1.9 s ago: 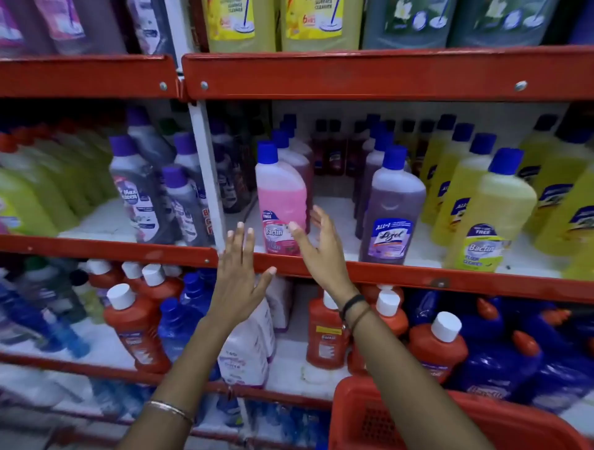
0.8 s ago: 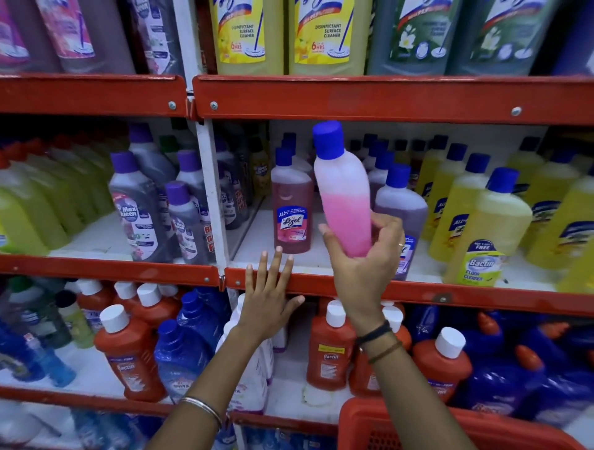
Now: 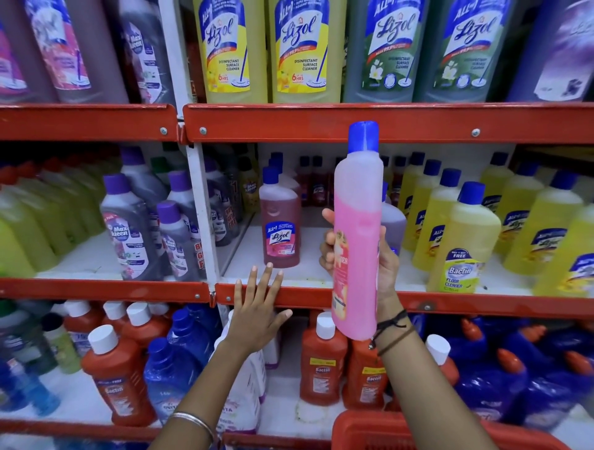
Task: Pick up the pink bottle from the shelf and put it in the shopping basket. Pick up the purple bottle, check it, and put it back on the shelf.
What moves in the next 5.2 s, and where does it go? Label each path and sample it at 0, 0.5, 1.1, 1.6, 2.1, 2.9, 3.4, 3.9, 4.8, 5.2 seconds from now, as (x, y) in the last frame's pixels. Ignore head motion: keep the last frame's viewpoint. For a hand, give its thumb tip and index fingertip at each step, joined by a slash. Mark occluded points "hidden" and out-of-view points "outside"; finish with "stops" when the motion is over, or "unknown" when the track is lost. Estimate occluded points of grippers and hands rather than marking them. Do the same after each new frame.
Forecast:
pink Bactin floor cleaner bottle: (357, 235) (401, 268) (464, 407) outside outside outside stops
purple Lizol bottle: (393, 225) (393, 225) (393, 225) (393, 225) (393, 225) (393, 225) (380, 238) (409, 209) (446, 265) (420, 244)
left hand: (291, 307)/(279, 273) (334, 296)/(321, 260) (476, 416)/(450, 368) outside outside (378, 317)/(368, 294) (342, 296)/(327, 266) (343, 303)/(330, 270) (344, 307)/(331, 274) (343, 308)/(331, 273)
right hand: (366, 221)/(315, 215) (413, 279)/(401, 246) (465, 437)/(462, 392) outside outside (423, 313)/(422, 297) (373, 259)/(382, 237) (390, 239)/(419, 222) (461, 245)/(399, 241) (445, 250)/(414, 234)

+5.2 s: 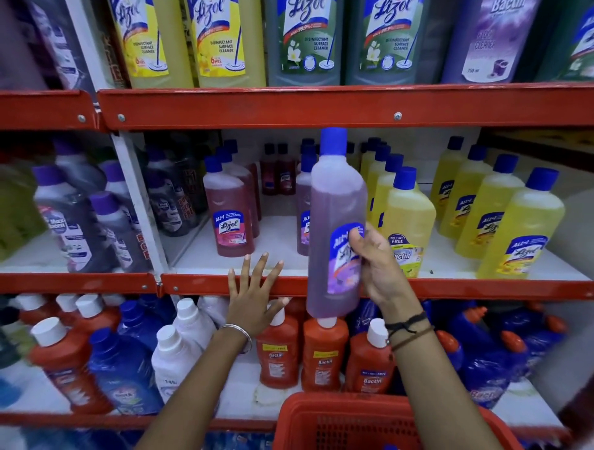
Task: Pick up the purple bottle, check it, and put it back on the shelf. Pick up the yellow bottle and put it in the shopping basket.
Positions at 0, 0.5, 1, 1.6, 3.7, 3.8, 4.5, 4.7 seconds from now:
purple Lizol bottle: (336, 230) (318, 221) (316, 224) (315, 230) stops
yellow Bactin floor cleaner bottle: (406, 225) (406, 225) (406, 225) (406, 225) hidden (409, 259) (448, 418) outside
left hand: (288, 295)/(278, 261) (287, 295)/(279, 258) (287, 295)/(279, 258) (305, 291)/(287, 260) unknown
right hand: (349, 235)/(337, 220) (316, 236)/(330, 217) (314, 240)/(323, 221) (407, 248)/(437, 228) unknown

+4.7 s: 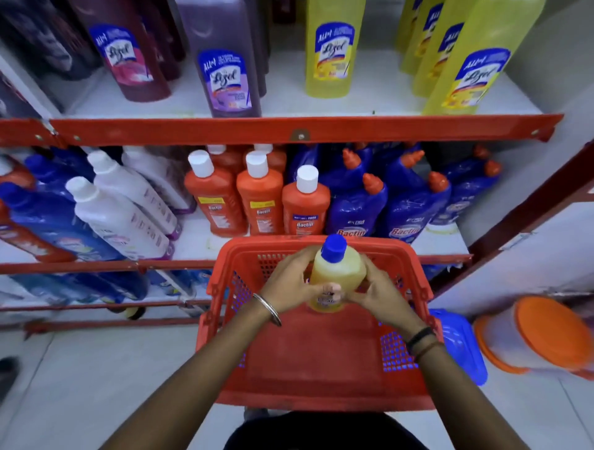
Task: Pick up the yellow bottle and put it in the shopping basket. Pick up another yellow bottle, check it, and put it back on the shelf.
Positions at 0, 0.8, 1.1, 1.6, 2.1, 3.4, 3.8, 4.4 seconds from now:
yellow Bactin floor cleaner bottle: (336, 275) (331, 316) (333, 318) (351, 319) hidden hidden hidden hidden
yellow Lizol bottle: (483, 51) (483, 51) (483, 51) (483, 51) (485, 39) (477, 68) (494, 43) (514, 16)
left hand: (340, 286)/(332, 247) (330, 336)/(321, 311) (325, 330)/(319, 308) (327, 167)/(326, 145) (321, 125)/(305, 85) (324, 143)/(303, 98) stops
right hand: (331, 298)/(338, 258) (339, 322)/(335, 313) (348, 322)/(337, 311) (408, 160)/(414, 145) (472, 67)/(495, 36) (516, 63)/(462, 58) unknown

